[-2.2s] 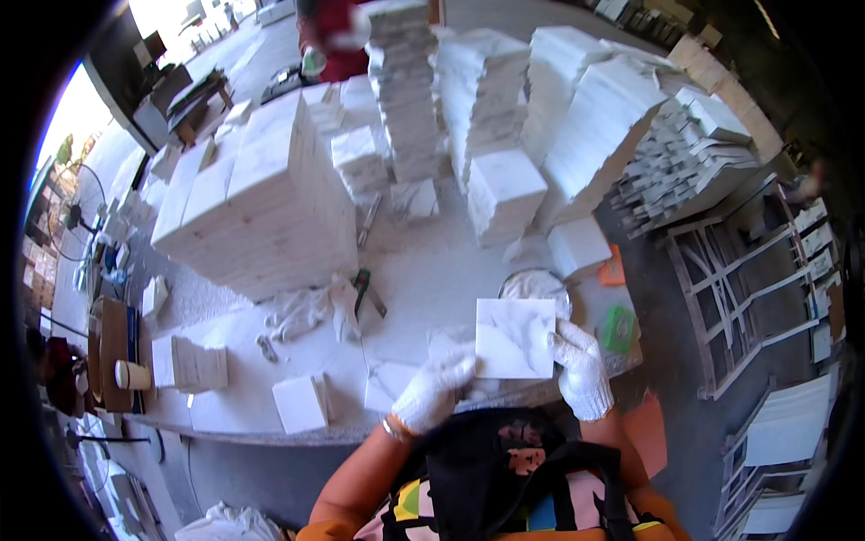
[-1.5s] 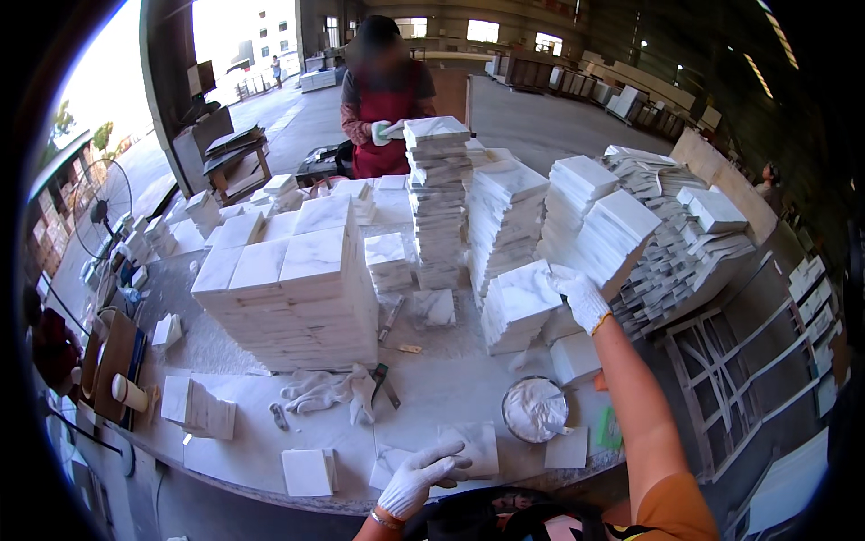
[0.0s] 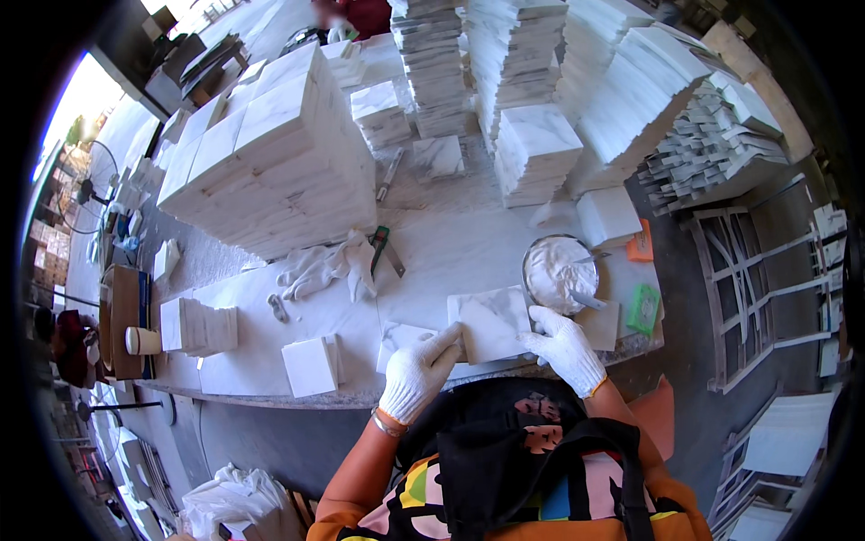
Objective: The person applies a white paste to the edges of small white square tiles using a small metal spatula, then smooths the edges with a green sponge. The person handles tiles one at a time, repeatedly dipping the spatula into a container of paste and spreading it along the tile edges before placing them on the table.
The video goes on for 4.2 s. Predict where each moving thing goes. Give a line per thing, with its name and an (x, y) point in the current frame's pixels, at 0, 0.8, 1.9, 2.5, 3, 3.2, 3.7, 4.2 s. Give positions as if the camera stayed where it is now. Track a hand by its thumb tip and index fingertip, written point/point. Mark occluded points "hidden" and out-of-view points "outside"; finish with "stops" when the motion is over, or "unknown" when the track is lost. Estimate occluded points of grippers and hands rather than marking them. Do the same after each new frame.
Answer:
white marble square tile: (491, 323) (515, 346) (524, 335) (538, 317) (543, 314) (547, 315) (543, 321) (524, 302)
left hand: (456, 349)/(455, 327) (500, 346)/(508, 331) (498, 331)/(512, 321) (485, 290)/(507, 289) (495, 304)/(517, 297) (500, 310)/(519, 300) (506, 320)/(517, 306) (499, 316)/(505, 294)
right hand: (522, 336)/(529, 317) (568, 288)/(572, 263) (567, 312)/(554, 304) (571, 299)/(556, 291) (581, 291)/(567, 281) (584, 292)/(570, 280) (569, 302)/(560, 281) (552, 316)/(578, 267)

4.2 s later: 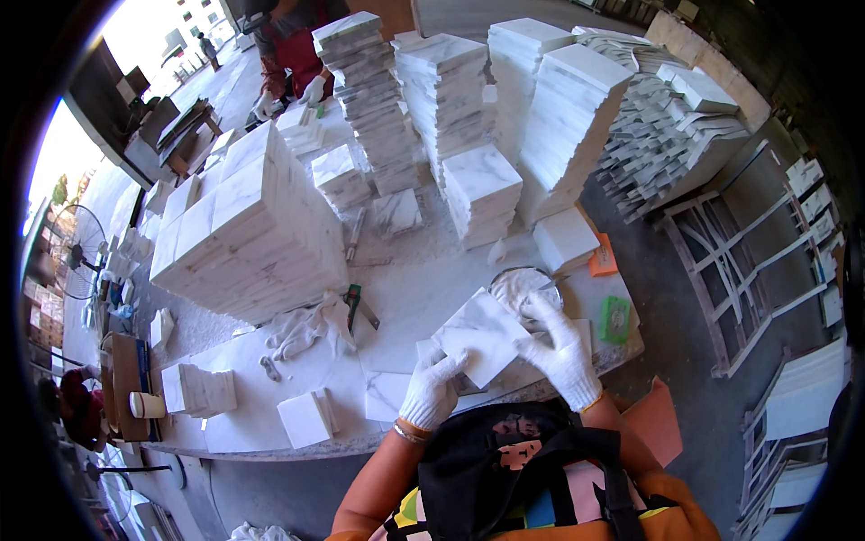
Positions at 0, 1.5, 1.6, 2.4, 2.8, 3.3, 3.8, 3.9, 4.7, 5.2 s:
white marble square tile: (480, 337) (464, 335) (466, 333) (485, 308) (493, 212) (484, 168) stops
white marble square tile: (426, 352) (426, 352) (426, 352) (426, 352) (426, 352) (426, 352) (426, 352) (426, 352) (457, 363) (466, 363)
left hand: (464, 353)/(469, 332) (450, 362)/(455, 341) (453, 361)/(457, 339) (410, 333)/(446, 327) (423, 346)/(448, 334) (425, 350)/(446, 337) (413, 353)/(432, 340) (407, 355)/(415, 342) (445, 382)/(447, 369) (417, 375)/(419, 358)
right hand: (515, 345)/(533, 295) (513, 356)/(502, 337) (517, 355)/(504, 334) (527, 314)/(516, 298) (534, 218)/(523, 206) (518, 166)/(510, 163) (530, 178)/(531, 166) (527, 215)/(524, 201) (484, 363)/(485, 338) (495, 357)/(494, 337)

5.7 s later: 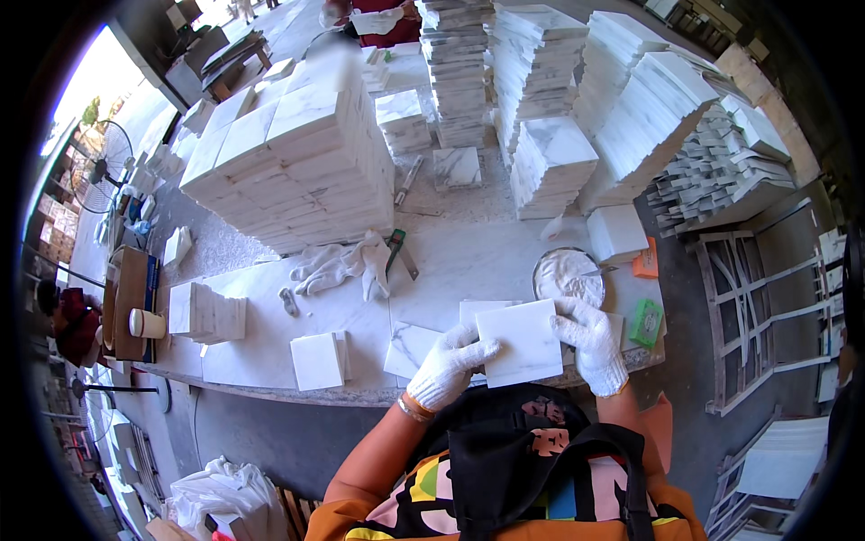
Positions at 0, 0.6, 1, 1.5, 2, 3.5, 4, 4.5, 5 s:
white marble square tile: (519, 342) (524, 348) (527, 343) (529, 332) (516, 315) (526, 321) (514, 320) stops
small metal spatula: (595, 313) (595, 313) (595, 313) (595, 313) (595, 313) (593, 312) (584, 314) (587, 300) (580, 295)
left hand: (497, 346)/(505, 323) (512, 358)/(510, 333) (508, 345)/(512, 324) (498, 318)/(511, 313) (484, 311)/(492, 299) (518, 315)/(521, 302) (506, 317)/(505, 304) stops
right hand: (552, 321)/(547, 307) (507, 316)/(511, 282) (574, 294)/(574, 280) (569, 310)/(556, 303) (560, 340)/(548, 323) (610, 314)/(614, 304) (585, 321)/(590, 307) (606, 304)/(605, 295) (600, 299)/(600, 291)

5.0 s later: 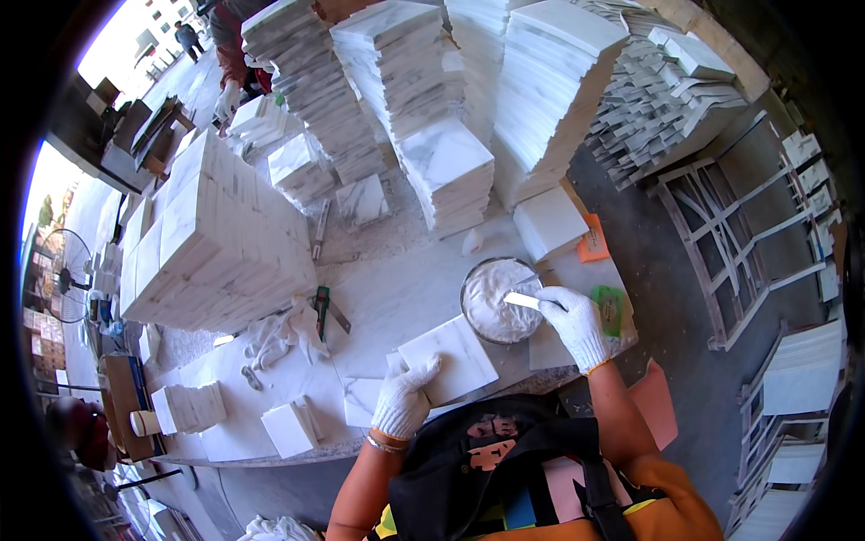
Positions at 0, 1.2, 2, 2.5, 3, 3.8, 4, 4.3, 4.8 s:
white marble square tile: (447, 360) (472, 352) stops
left hand: (436, 361)/(437, 345) (460, 348)/(461, 334) stops

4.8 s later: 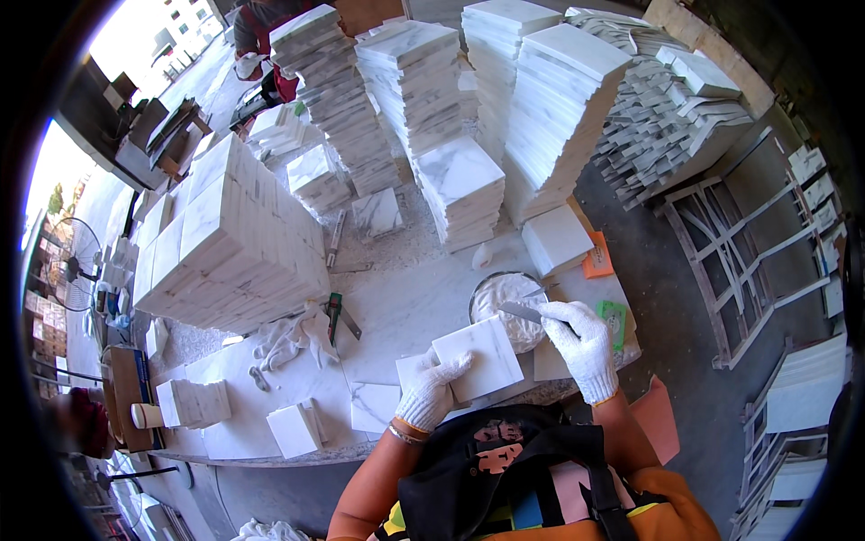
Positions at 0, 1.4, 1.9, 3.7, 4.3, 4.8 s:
small metal spatula: (523, 312) (550, 333) stops
small white plastic bottle: (482, 254) (482, 254) (482, 254) (526, 319) stops
right hand: (548, 322)/(547, 308) (569, 312)/(571, 307) (514, 268)/(516, 246) (542, 330)/(538, 312) (543, 331)/(534, 312) (541, 331)/(528, 311)

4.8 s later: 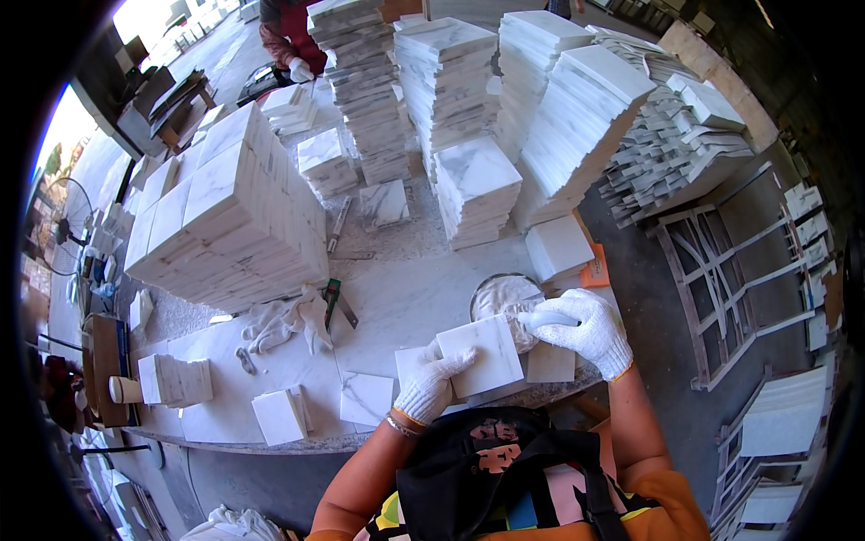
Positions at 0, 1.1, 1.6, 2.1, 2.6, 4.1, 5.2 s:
white marble square tile: (480, 356) (475, 358) (475, 358) (474, 339) (477, 354) stops
small metal spatula: (550, 335) (550, 335) (550, 335) (542, 330) (537, 320) (530, 319) (540, 335)
small white plastic bottle: (531, 319) (494, 250) stops
left hand: (471, 354)/(469, 337) (463, 356)/(464, 341) (464, 353)/(463, 339) (479, 334)/(470, 323) (469, 346)/(467, 333) (464, 344)/(462, 328) (460, 343)/(460, 330)
right hand: (543, 332)/(532, 312) (494, 258)/(496, 255) (550, 283)/(546, 270) (542, 333)/(539, 324) (544, 322)/(539, 315) (553, 333)/(551, 318) (577, 296)/(580, 290)

